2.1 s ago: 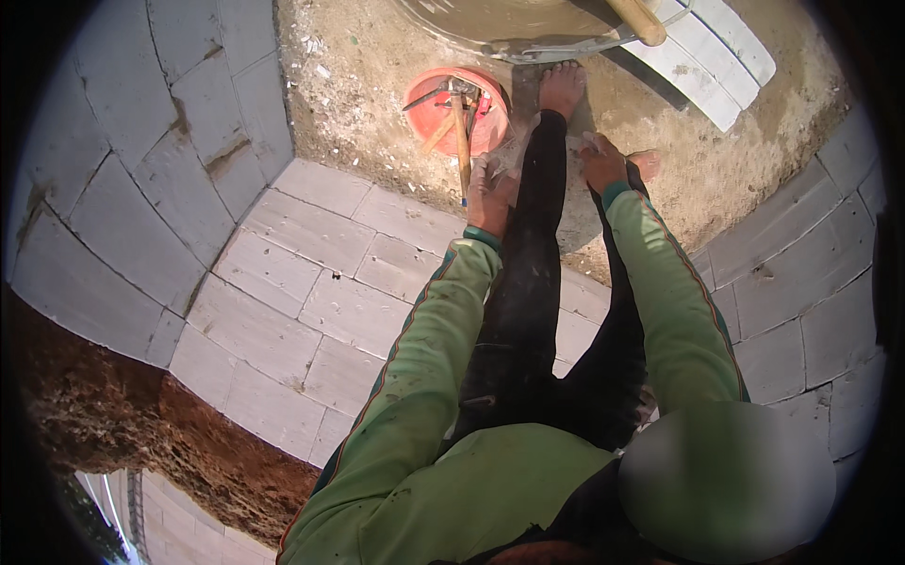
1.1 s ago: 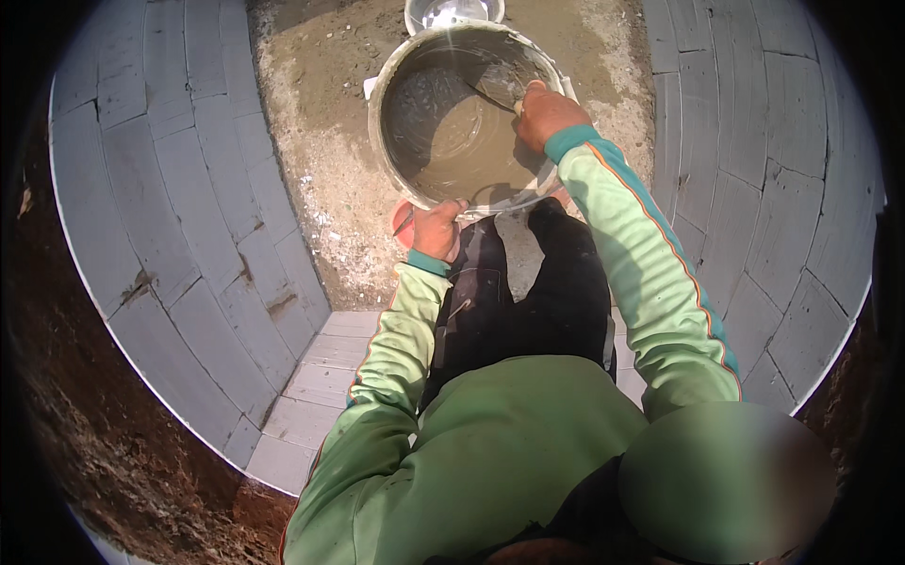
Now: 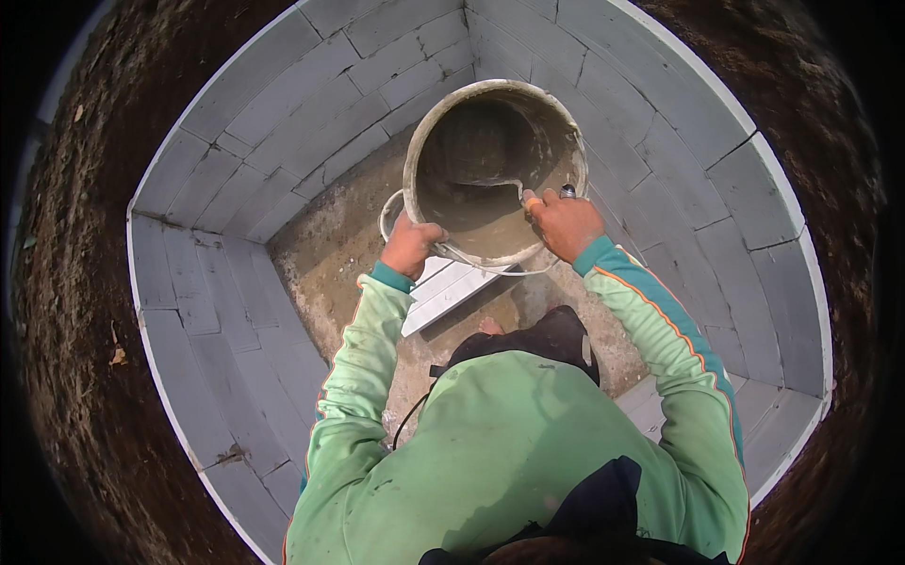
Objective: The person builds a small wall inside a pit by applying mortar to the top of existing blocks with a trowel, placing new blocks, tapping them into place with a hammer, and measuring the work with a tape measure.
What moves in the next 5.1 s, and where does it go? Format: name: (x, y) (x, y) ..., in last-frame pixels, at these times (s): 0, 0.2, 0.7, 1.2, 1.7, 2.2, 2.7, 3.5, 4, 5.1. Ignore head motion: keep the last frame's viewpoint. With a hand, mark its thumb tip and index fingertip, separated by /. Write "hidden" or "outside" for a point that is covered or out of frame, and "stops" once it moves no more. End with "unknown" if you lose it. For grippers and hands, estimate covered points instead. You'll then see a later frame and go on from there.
large mortar-stained bucket: (495, 174) (514, 170) (552, 163) (598, 142) (568, 170) (481, 220) (479, 226) (514, 218) (629, 225) (682, 242)
trowel with wooden handle: (515, 186) (550, 153) (574, 138) (596, 168) (599, 208) (763, 196) (793, 239) (802, 355) (659, 229) (709, 250)
left hand: (443, 236)/(448, 204) (456, 226)/(459, 187) (498, 205)/(496, 145) (567, 179)/(563, 116) (558, 213)/(546, 197) (469, 240)/(470, 237) (469, 238)/(471, 239) (502, 241)/(503, 238) (605, 249)/(615, 232) (654, 260)/(669, 226)
right hand: (547, 210)/(536, 187) (565, 197)/(562, 175) (601, 191)/(594, 165) (631, 192)/(633, 183) (668, 217)/(655, 218) (766, 227)/(776, 201) (777, 270)/(795, 240) (779, 391)/(797, 373) (682, 278)/(686, 264) (714, 305)/(721, 287)

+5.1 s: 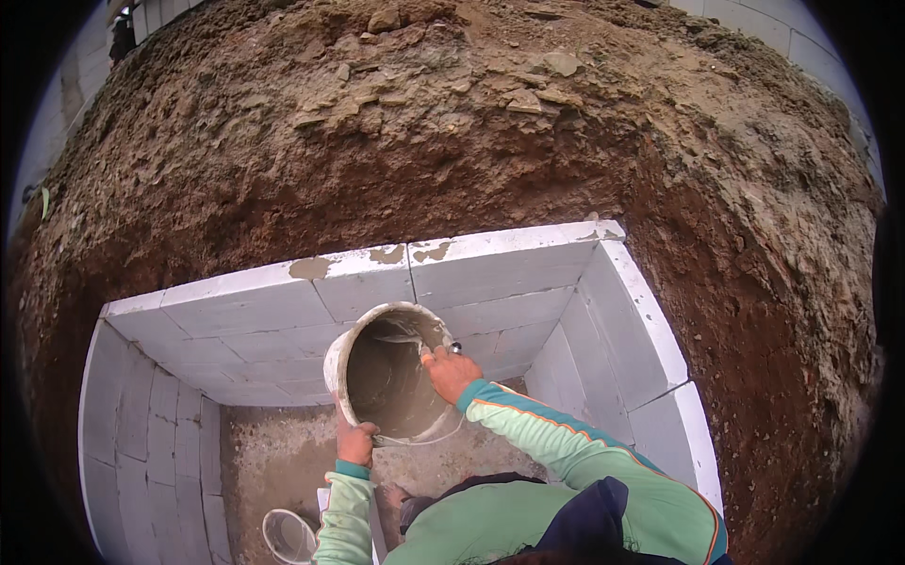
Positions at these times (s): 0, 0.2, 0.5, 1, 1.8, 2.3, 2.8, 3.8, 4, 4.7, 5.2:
large mortar-stained bucket: (392, 373) (420, 369) (447, 373) (383, 385) (333, 554) outside (307, 529) (319, 561) (280, 501) (281, 440) (236, 437)
trowel with wooden handle: (417, 343) (448, 378) (476, 368) (412, 420) (485, 269) (432, 274) (438, 282) (510, 286) (364, 389) (298, 421) (242, 449)
left hand: (372, 426)/(357, 395) (398, 417)/(375, 381) (428, 416)/(401, 370) (407, 443)/(359, 426) outside outside (324, 553)/(328, 555) outside (299, 539)/(299, 536) (280, 499)/(263, 478) (259, 495)/(244, 480)
right hand: (442, 381)/(433, 365) (467, 388)/(464, 378) (487, 390)/(491, 383) (426, 425)/(418, 430) (511, 297)/(505, 279) (469, 305)/(459, 281) (428, 317)/(441, 307) (493, 329)/(502, 313) (388, 414)/(391, 398) (319, 449)/(312, 435) (260, 459)/(261, 453)

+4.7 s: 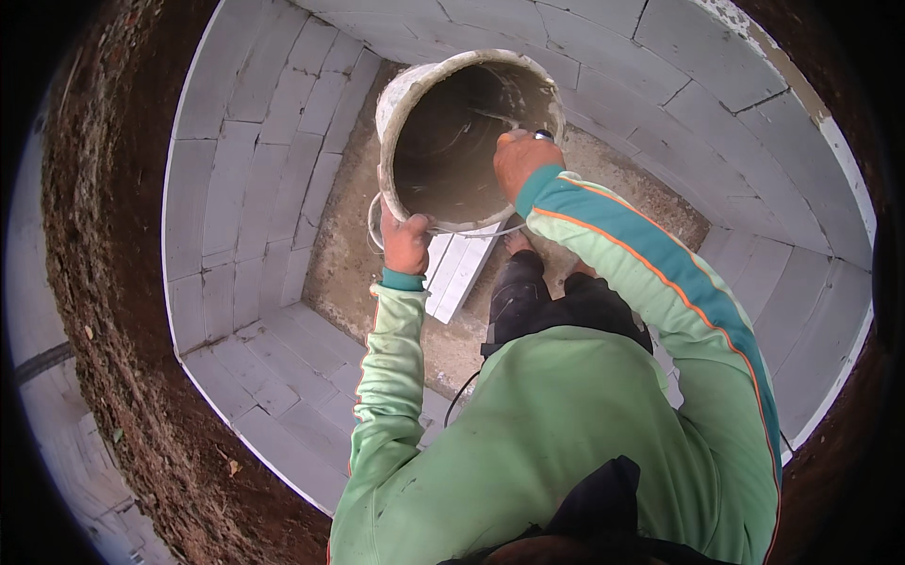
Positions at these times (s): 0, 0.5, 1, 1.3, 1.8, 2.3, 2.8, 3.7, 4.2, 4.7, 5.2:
large mortar-stained bucket: (470, 140) (397, 115) (354, 90) (347, 120) (378, 238) (429, 318) (414, 288) hidden hidden hidden hidden
trowel with wooden handle: (506, 123) (404, 141) (350, 157) (326, 131) outside outside outside (427, 9) outside outside outside
left hand: (427, 221)/(416, 184) (397, 200)/(383, 175) (361, 182)/(348, 157) (385, 168)/(369, 165) (412, 267)/(407, 265) (455, 331)/(454, 324) (438, 314)/(439, 304) unknown
right hand: (515, 173)/(514, 149) (430, 166)/(432, 153) (358, 160)/(368, 170) (342, 123)/(340, 142) outside outside outside (429, 38)/(441, 26) outside (467, 2)/outside outside

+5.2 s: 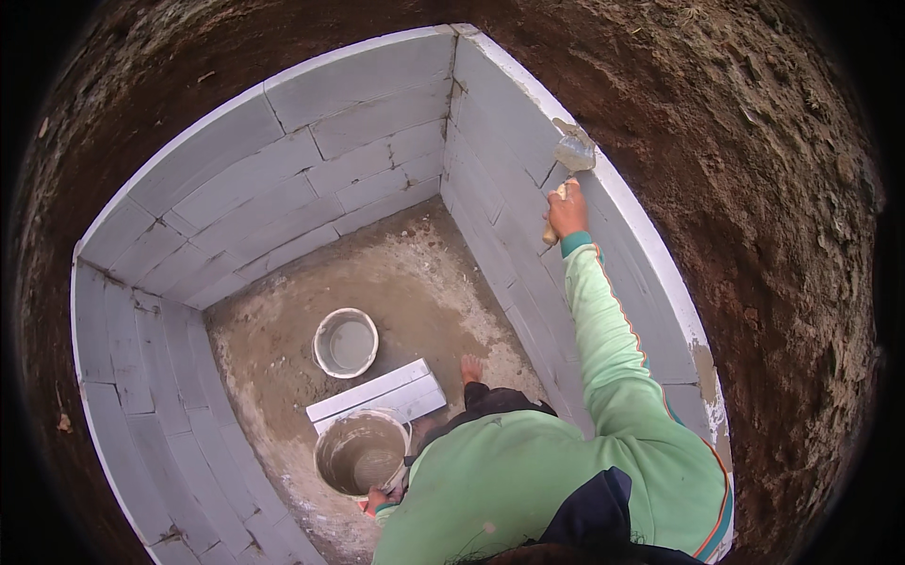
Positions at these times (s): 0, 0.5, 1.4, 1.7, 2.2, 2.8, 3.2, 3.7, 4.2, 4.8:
large mortar-stained bucket: hidden hidden (359, 470) (357, 458) (365, 390) (436, 362) (457, 390) (507, 409) (406, 426) (387, 549)
trowel with wooden handle: (571, 168) (550, 158) (566, 245) (557, 224) (550, 232) (466, 342) (523, 370) (507, 445) (562, 427) hidden
right hand: (550, 193)/(563, 182) (538, 181)/(540, 173) (565, 259)/(563, 261) (551, 236)/(552, 239) (543, 277)/(546, 269) (469, 378)/(472, 359) (526, 399)/(528, 392) (513, 449)/(509, 449) (579, 440)/(565, 438) (561, 402)/(553, 400)

